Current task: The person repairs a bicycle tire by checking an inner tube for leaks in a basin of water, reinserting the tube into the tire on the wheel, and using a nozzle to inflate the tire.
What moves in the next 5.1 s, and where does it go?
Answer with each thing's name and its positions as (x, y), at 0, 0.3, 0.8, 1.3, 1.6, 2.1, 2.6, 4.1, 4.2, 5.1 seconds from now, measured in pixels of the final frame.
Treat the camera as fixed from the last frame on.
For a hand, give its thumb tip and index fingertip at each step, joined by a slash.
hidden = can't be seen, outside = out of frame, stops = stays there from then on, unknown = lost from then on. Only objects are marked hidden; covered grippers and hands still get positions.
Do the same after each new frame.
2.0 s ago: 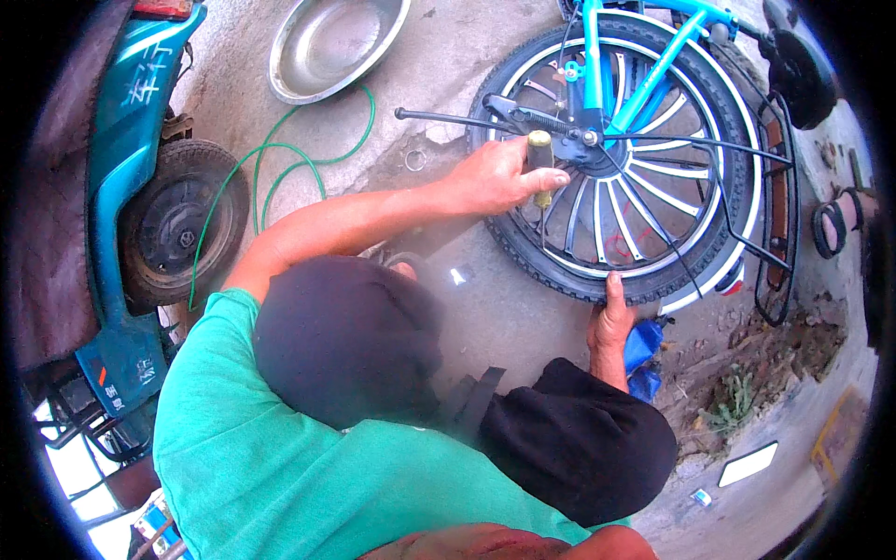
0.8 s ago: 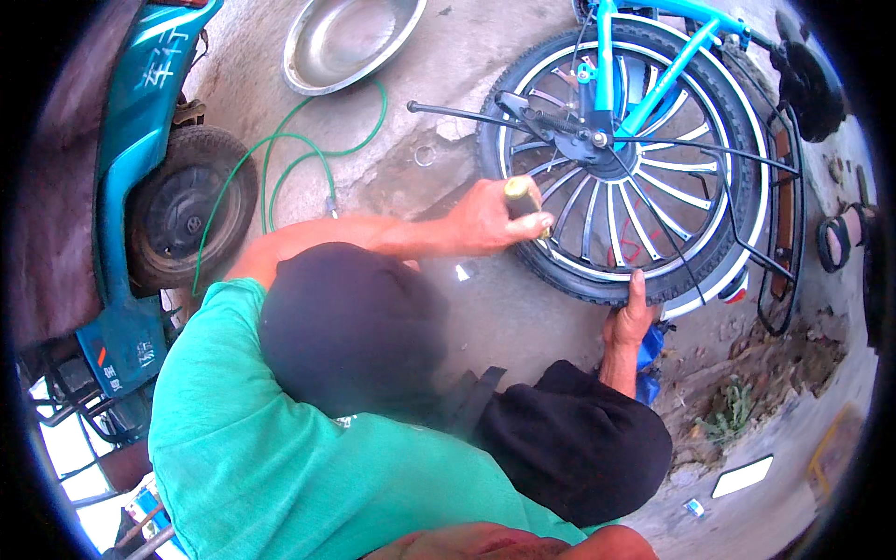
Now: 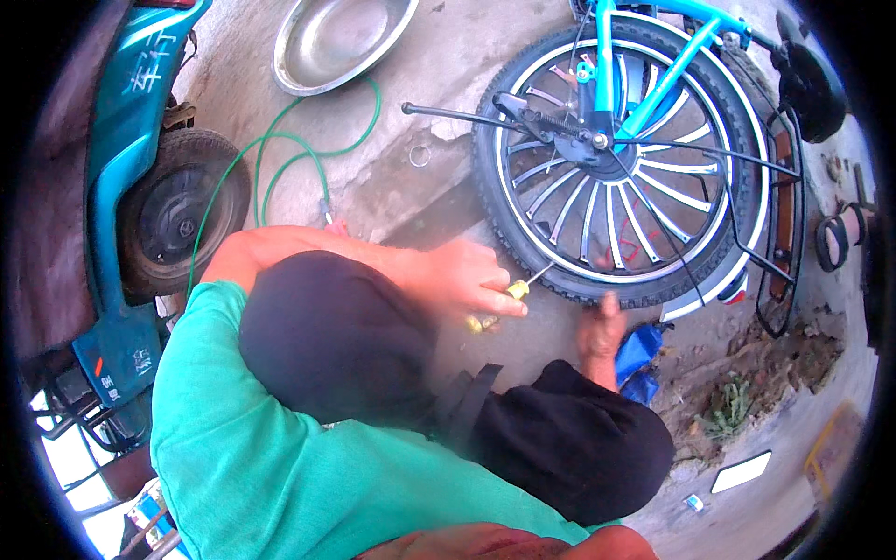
yellow and black screwdriver: (512, 293) (527, 311) (526, 302) (516, 200) (515, 185) (530, 187) (516, 210) (482, 264) stops
left hand: (488, 323)/(517, 308) (498, 333)/(537, 330) (491, 329)/(516, 320) (516, 210)/(530, 198) (514, 168)/(521, 175) (529, 159)/(537, 178) (507, 198)/(523, 198) (490, 228)/(501, 190) (492, 225)/(503, 188) (494, 210)/(503, 170)
right hand: (604, 289)/(613, 263) (566, 281)/(575, 259) (611, 284)/(625, 263) (611, 285)/(624, 263) (611, 287)/(625, 264) (609, 287)/(622, 265) (609, 285)/(621, 263) (614, 287)/(621, 264) (614, 287)/(622, 264) (611, 284)/(630, 254)

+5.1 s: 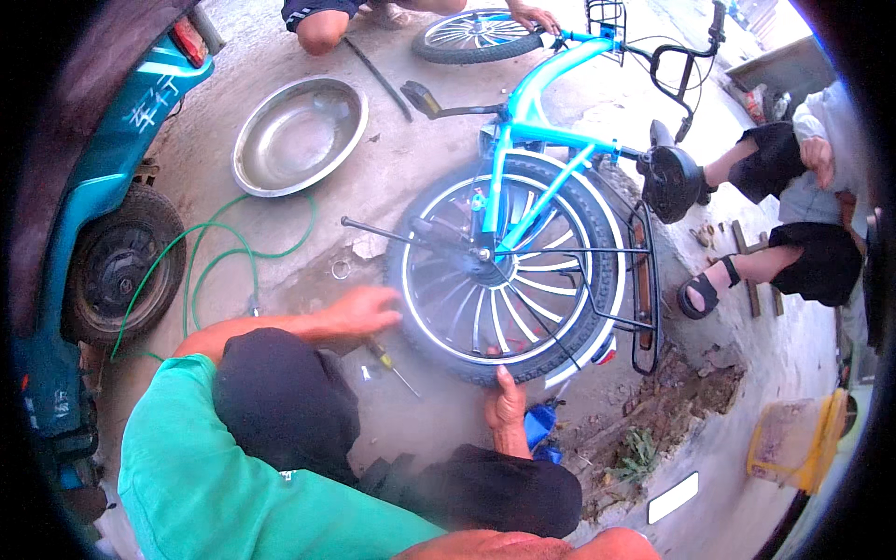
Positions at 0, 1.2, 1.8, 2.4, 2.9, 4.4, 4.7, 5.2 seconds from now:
left hand: (399, 315)/(408, 283) (394, 220)/(420, 239) (390, 223)/(418, 241) (449, 332)/(455, 326) (468, 348)/(467, 350) (475, 347)/(474, 348) stops
right hand: (500, 371)/(515, 347) (517, 380)/(518, 362) (529, 385)/(529, 367) (474, 380)/(483, 363) (502, 378)/(510, 362) (488, 373)/(497, 357) (483, 372)/(496, 355) (467, 370)/(477, 356)

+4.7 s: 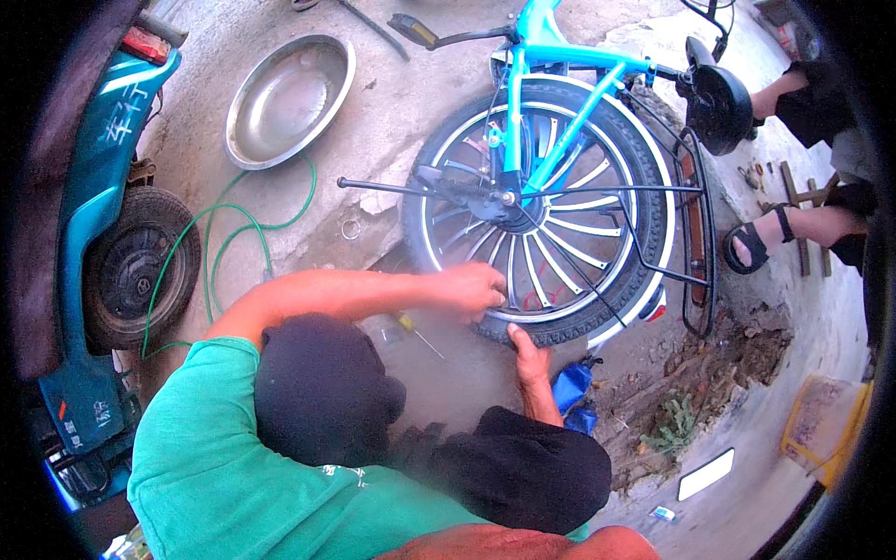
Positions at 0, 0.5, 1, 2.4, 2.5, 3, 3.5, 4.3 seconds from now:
left hand: (498, 305)/(500, 304) (500, 303)/(499, 305) (496, 298)/(499, 288) (478, 288)/(500, 240) (480, 293)/(505, 246) (485, 306)/(507, 274) (497, 305)/(499, 295) (427, 254)/(438, 244)
right hand: (512, 328)/(526, 306) (493, 326)/(505, 309) (494, 322)/(508, 305) (493, 329)/(514, 309) (493, 330)/(515, 308) (492, 331)/(518, 307) (499, 329)/(508, 314) (509, 320)/(512, 309)

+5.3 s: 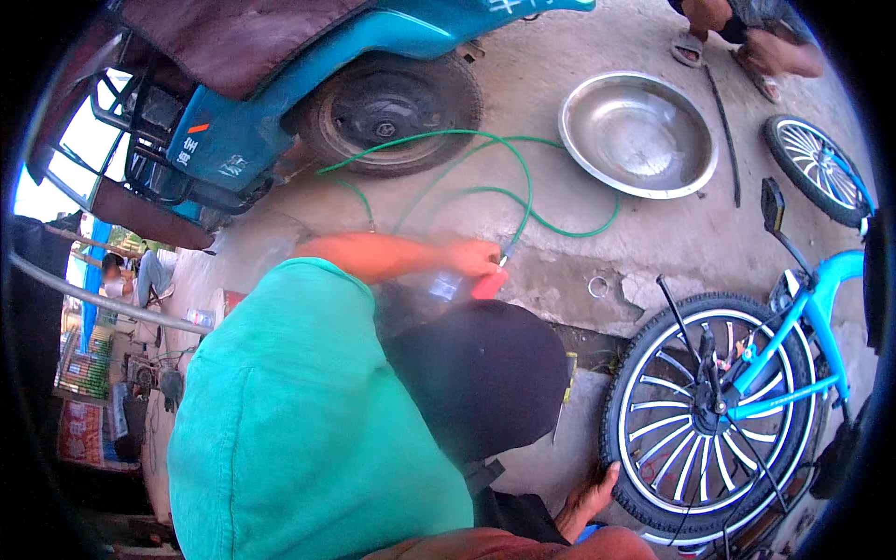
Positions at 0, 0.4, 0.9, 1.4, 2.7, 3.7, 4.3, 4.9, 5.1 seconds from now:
blue bicycle's rear wheel: (711, 414) (712, 414) (715, 409) (709, 411) (694, 398) stops
pink tire inflator gun with gauge and black nozzle hose: hidden hidden (366, 261) (372, 274) (599, 272) stops
green air hose: (490, 139) (490, 139) (480, 148) (485, 158) (523, 147) (513, 201) stops
left hand: (498, 272)/(491, 264) (450, 275)/(454, 265) (421, 224)/(414, 219) (394, 268)/(386, 267) (577, 240)/(574, 220) (454, 351)/(449, 339) (452, 336)/(446, 325) (443, 343)/(438, 333) (448, 338)/(444, 328)
right hand: (618, 465)/(617, 451) (621, 469)/(622, 453) (625, 470)/(623, 455) (613, 472)/(617, 462) (597, 453)/(615, 449) stops

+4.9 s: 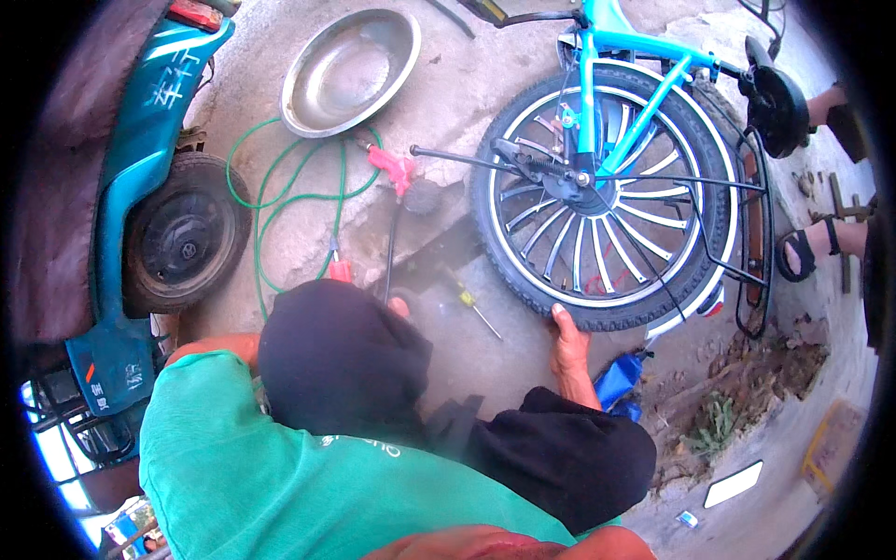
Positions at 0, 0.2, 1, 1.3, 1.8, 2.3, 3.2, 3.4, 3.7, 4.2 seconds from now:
small brass valve adapter: hidden hidden hidden (354, 255) (567, 262) (561, 270) (570, 271) (568, 269) (563, 270) (576, 268)
left hand: (348, 334)/(339, 330) (347, 327)/(339, 323) (345, 339)/(338, 334) (361, 259)/(360, 262) (562, 264)/(560, 258) (547, 281)/(557, 264) (551, 259)/(564, 259) (550, 262)/(562, 262) (548, 264)/(557, 257) (553, 265)/(572, 259)

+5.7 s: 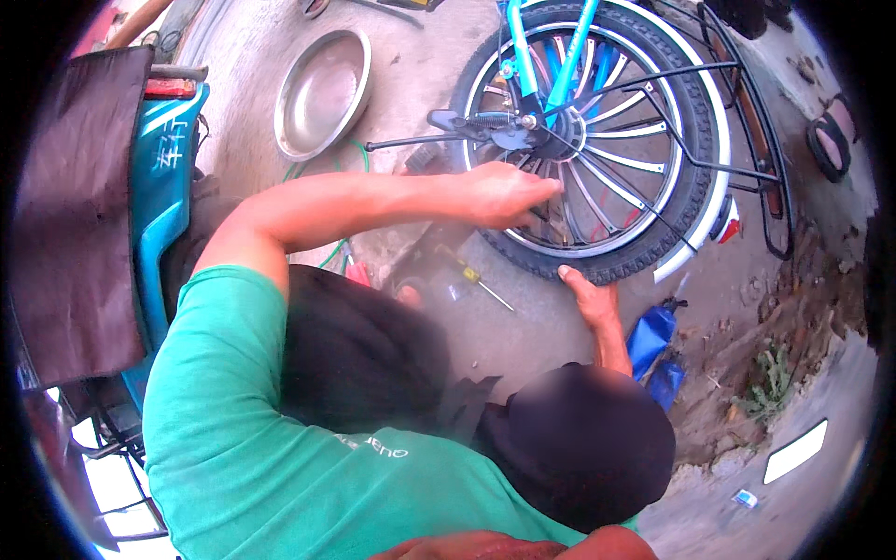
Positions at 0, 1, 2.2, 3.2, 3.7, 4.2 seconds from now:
pink tire inflator gun with gauge and black nozzle hose: hidden (415, 228) (488, 84) (465, 110) (474, 100) (469, 102)
green air hose: (336, 255) (273, 190) (323, 199) (366, 198) stops
left hand: (527, 219)/(553, 194) (405, 180)/(422, 180) (459, 58)/(475, 50) (588, 262)/(557, 274) (556, 260)/(560, 262) (553, 261)/(556, 274)
right hand: (562, 270)/(576, 242) (568, 276)/(582, 248) (566, 271)/(587, 238) (558, 264)/(564, 245) stops

